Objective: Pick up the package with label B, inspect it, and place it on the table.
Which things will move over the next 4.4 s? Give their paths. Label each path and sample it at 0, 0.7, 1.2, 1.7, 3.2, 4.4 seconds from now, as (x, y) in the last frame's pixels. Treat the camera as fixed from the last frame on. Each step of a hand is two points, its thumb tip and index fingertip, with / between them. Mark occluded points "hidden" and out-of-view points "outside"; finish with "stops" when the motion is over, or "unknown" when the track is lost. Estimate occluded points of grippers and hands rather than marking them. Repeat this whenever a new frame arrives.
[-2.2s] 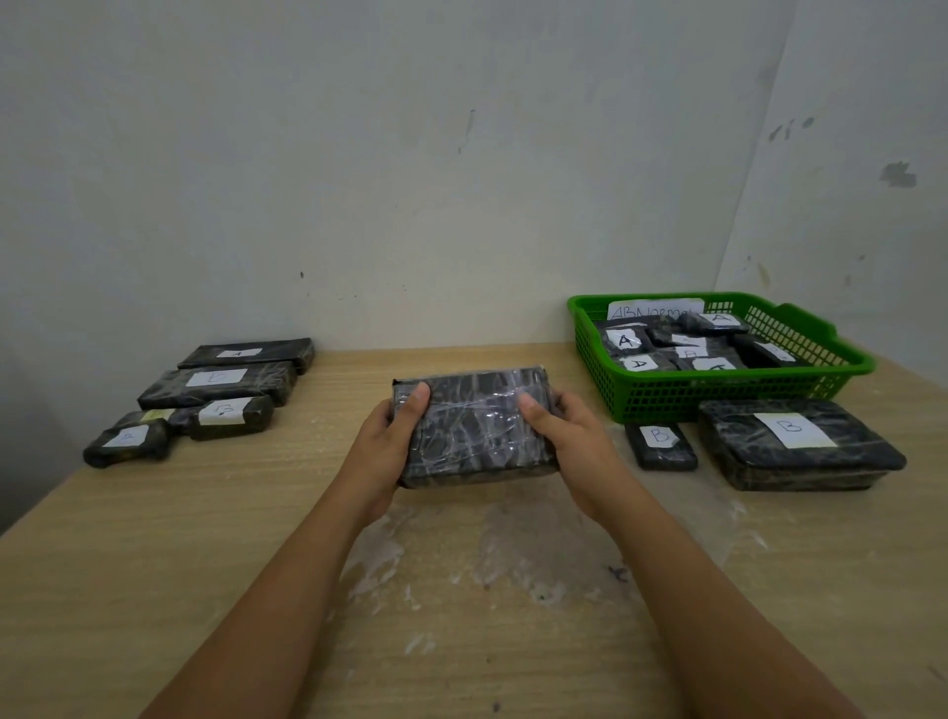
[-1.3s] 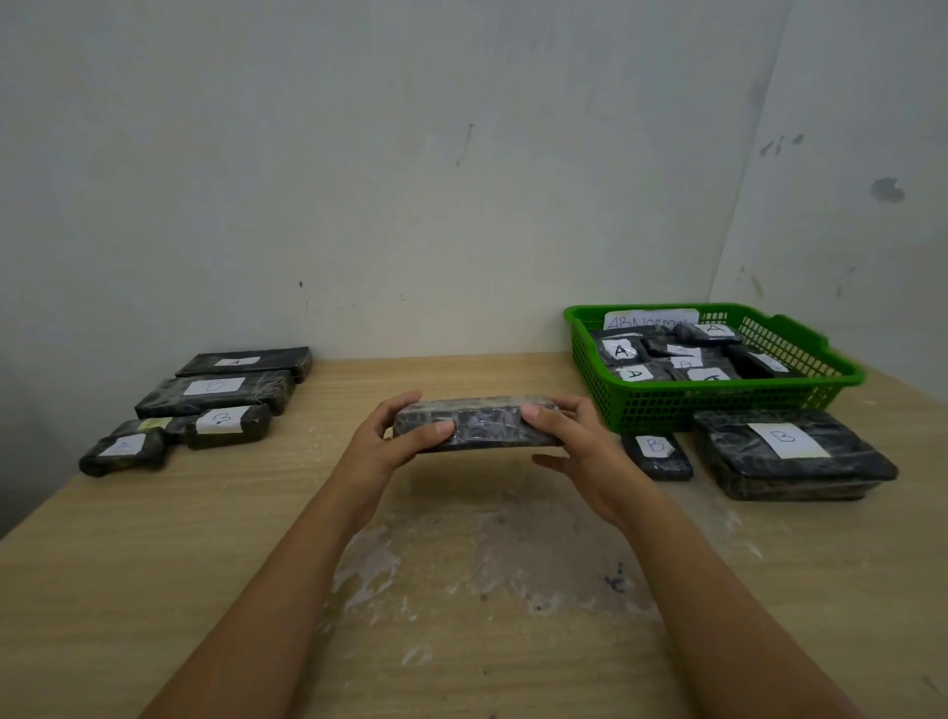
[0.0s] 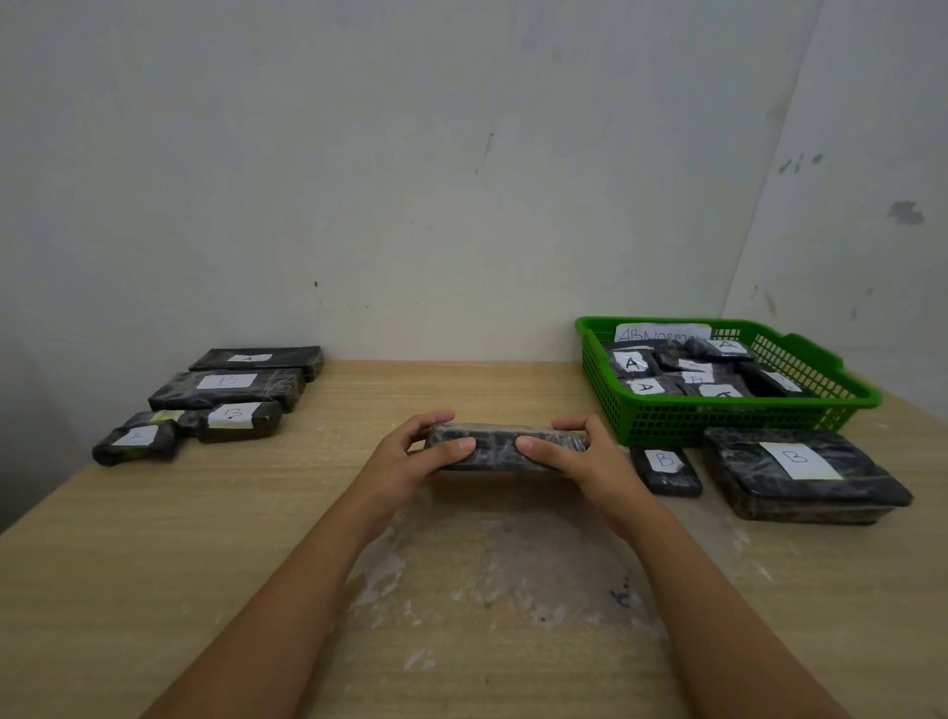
large black wrapped package labeled B: (504, 449) (503, 442) (509, 432) (501, 427) (482, 428) (490, 445)
left hand: (471, 444)/(459, 415) (489, 440)/(464, 412) (474, 431)/(458, 412) (455, 428)/(452, 405) (463, 411)/(445, 405) (474, 424)/(470, 412)
right hand: (524, 444)/(549, 424) (512, 446)/(549, 416) (536, 435)/(546, 387) (533, 427)/(548, 382) (502, 440)/(501, 398) (498, 420)/(508, 434)

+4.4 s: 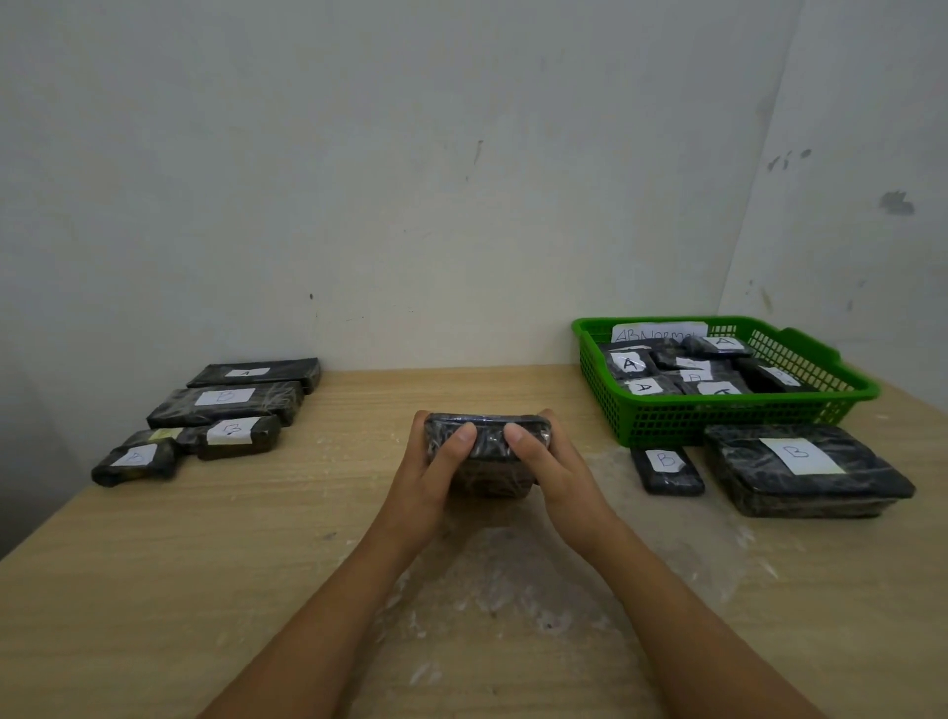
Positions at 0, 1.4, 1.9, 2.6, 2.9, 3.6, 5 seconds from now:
large black wrapped package labeled B: (489, 452) (497, 451) (493, 453) (499, 445) (497, 443) (499, 469) (497, 451)
left hand: (472, 432)/(468, 420) (476, 416)/(472, 421) (471, 429)/(473, 425) (483, 424)/(472, 419) (442, 399)/(453, 408) (477, 459)/(443, 401) (481, 444)/(473, 435)
right hand: (496, 428)/(507, 440) (525, 414)/(512, 413) (504, 436)/(509, 427) (519, 427)/(518, 424) (517, 433)/(516, 428) (530, 438)/(540, 409) (505, 432)/(512, 430)

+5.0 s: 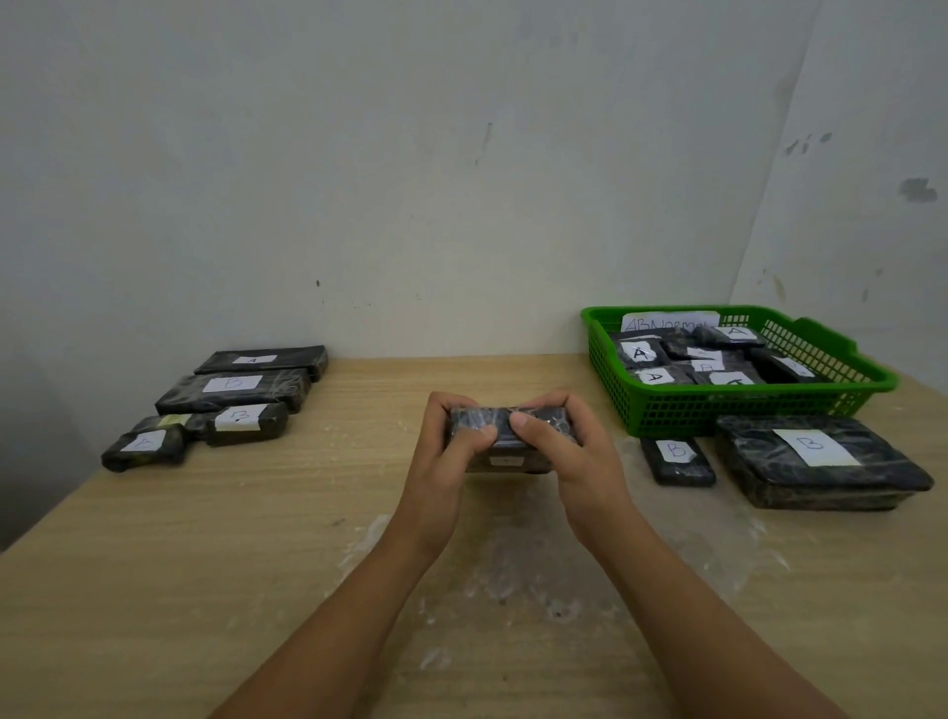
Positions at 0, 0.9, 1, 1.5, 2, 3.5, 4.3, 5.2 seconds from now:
large black wrapped package labeled B: (508, 439) (503, 431) (503, 430) (502, 435) (503, 435) (493, 403) (541, 417) (845, 431)
left hand: (492, 432)/(484, 423) (485, 422)/(484, 414) (482, 422)/(481, 416) (470, 420)/(474, 420) (485, 423)/(476, 421) (423, 377)/(427, 390) (495, 410)/(458, 357) (764, 402)/(730, 407)
right hand: (517, 420)/(523, 418) (525, 420)/(510, 410) (537, 419)/(511, 408) (543, 417)/(511, 412) (512, 422)/(514, 420) (534, 407)/(553, 378) (596, 379)/(604, 352) (926, 432)/(926, 438)

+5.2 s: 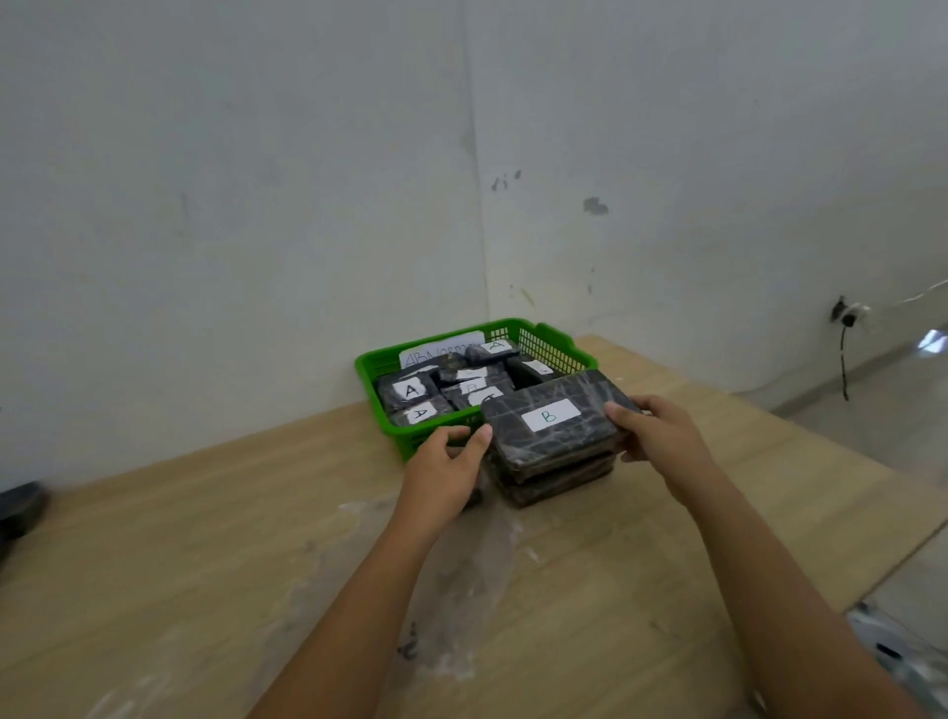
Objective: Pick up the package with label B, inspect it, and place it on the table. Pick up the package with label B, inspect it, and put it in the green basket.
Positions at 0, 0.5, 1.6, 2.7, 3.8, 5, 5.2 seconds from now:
small black wrapped package labeled B: outside outside outside outside (142, 584) (167, 592) (164, 587)
left hand: (487, 422)/(474, 429) (494, 445)/(493, 448) (277, 548)/(277, 548) outside (193, 554)/(198, 542) (212, 563)/(207, 541) (206, 560)/(202, 540)
right hand: (607, 408)/(612, 411) (606, 403)/(613, 417) (301, 541)/(311, 530) (28, 672)/(44, 630) (216, 546)/(235, 537) (237, 558)/(247, 535) (241, 527)/(241, 527)

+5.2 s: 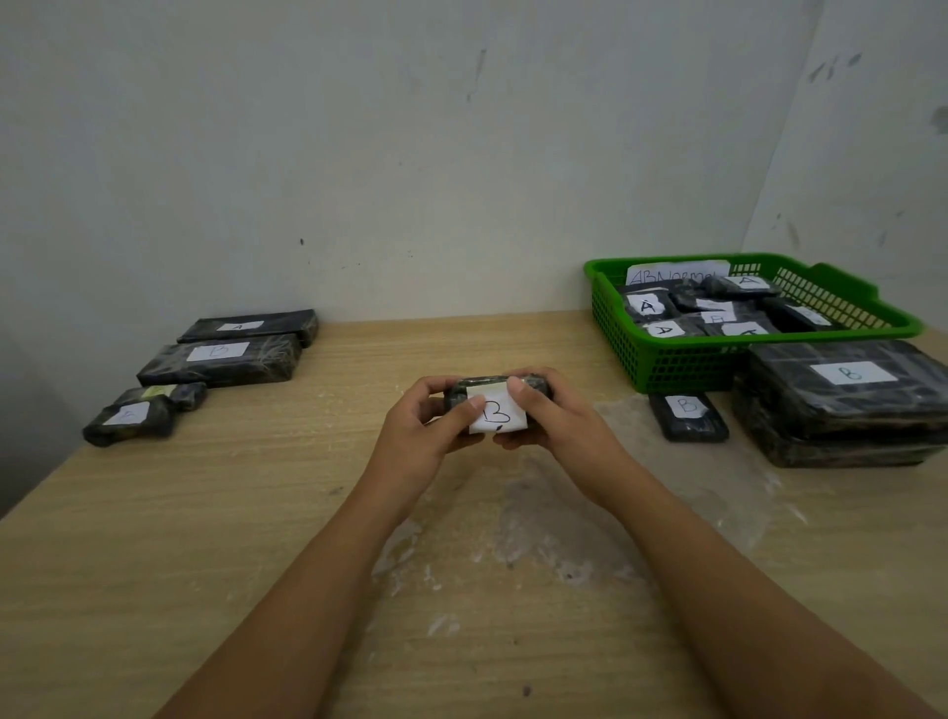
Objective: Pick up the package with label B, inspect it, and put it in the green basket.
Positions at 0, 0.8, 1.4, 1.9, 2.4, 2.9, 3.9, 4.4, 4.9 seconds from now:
small black wrapped package labeled B: (498, 403) (490, 405) (492, 404) (484, 400) (490, 397) (494, 398) (487, 398) (479, 400) (484, 412)
left hand: (477, 401)/(469, 385) (468, 391)/(458, 384) (476, 403)/(462, 384) (461, 403)/(459, 377) (468, 394)/(463, 368) (476, 396)/(479, 387) (469, 393)/(472, 385) (447, 380)/(464, 393) (478, 409)/(472, 381)
right hand: (510, 383)/(502, 384) (519, 385)/(498, 377) (504, 403)/(501, 377) (503, 409)/(503, 354) (518, 372)/(510, 370) (510, 386)/(508, 384) (500, 404)/(503, 391) (487, 421)/(495, 384) (498, 413)/(504, 384)

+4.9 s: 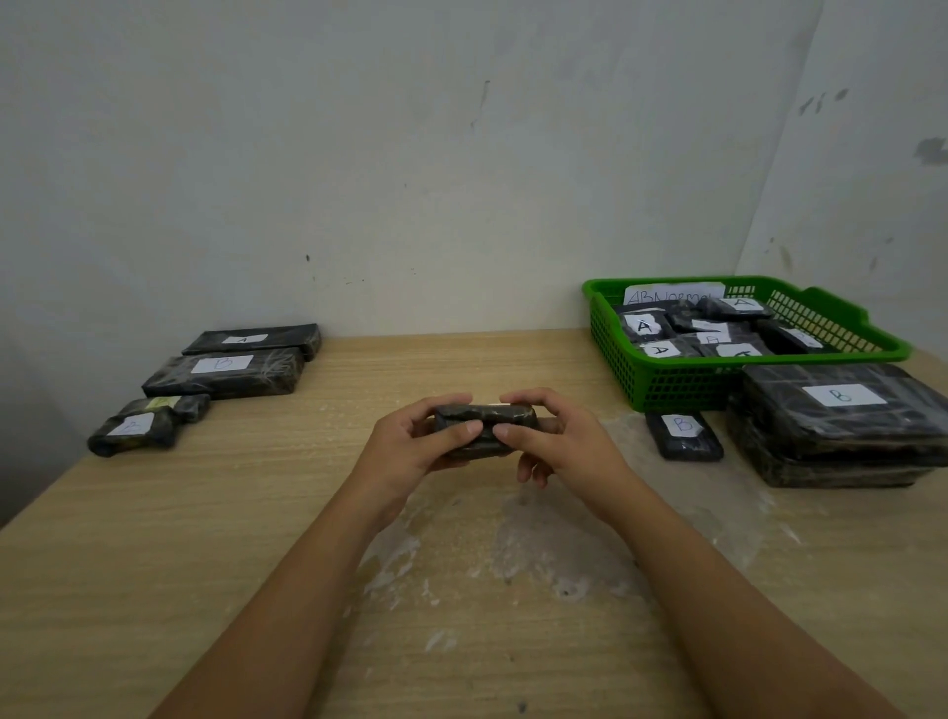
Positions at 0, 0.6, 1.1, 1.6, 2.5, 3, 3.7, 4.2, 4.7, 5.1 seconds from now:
left hand: (478, 426)/(472, 397) (484, 427)/(485, 414) (490, 424)/(490, 427) (489, 422)/(491, 420) (488, 400)/(491, 415) (477, 405)/(481, 402) (490, 418)/(489, 407) (486, 417)/(487, 412) (482, 413)/(481, 420) (460, 383)/(488, 413)
right hand: (497, 429)/(503, 401) (502, 436)/(508, 410) (507, 418)/(507, 410) (507, 415)/(514, 398) (479, 445)/(487, 374) (509, 390)/(470, 402) (499, 406)/(497, 427) (506, 400)/(504, 427) (497, 417)/(499, 431) (486, 429)/(494, 421)

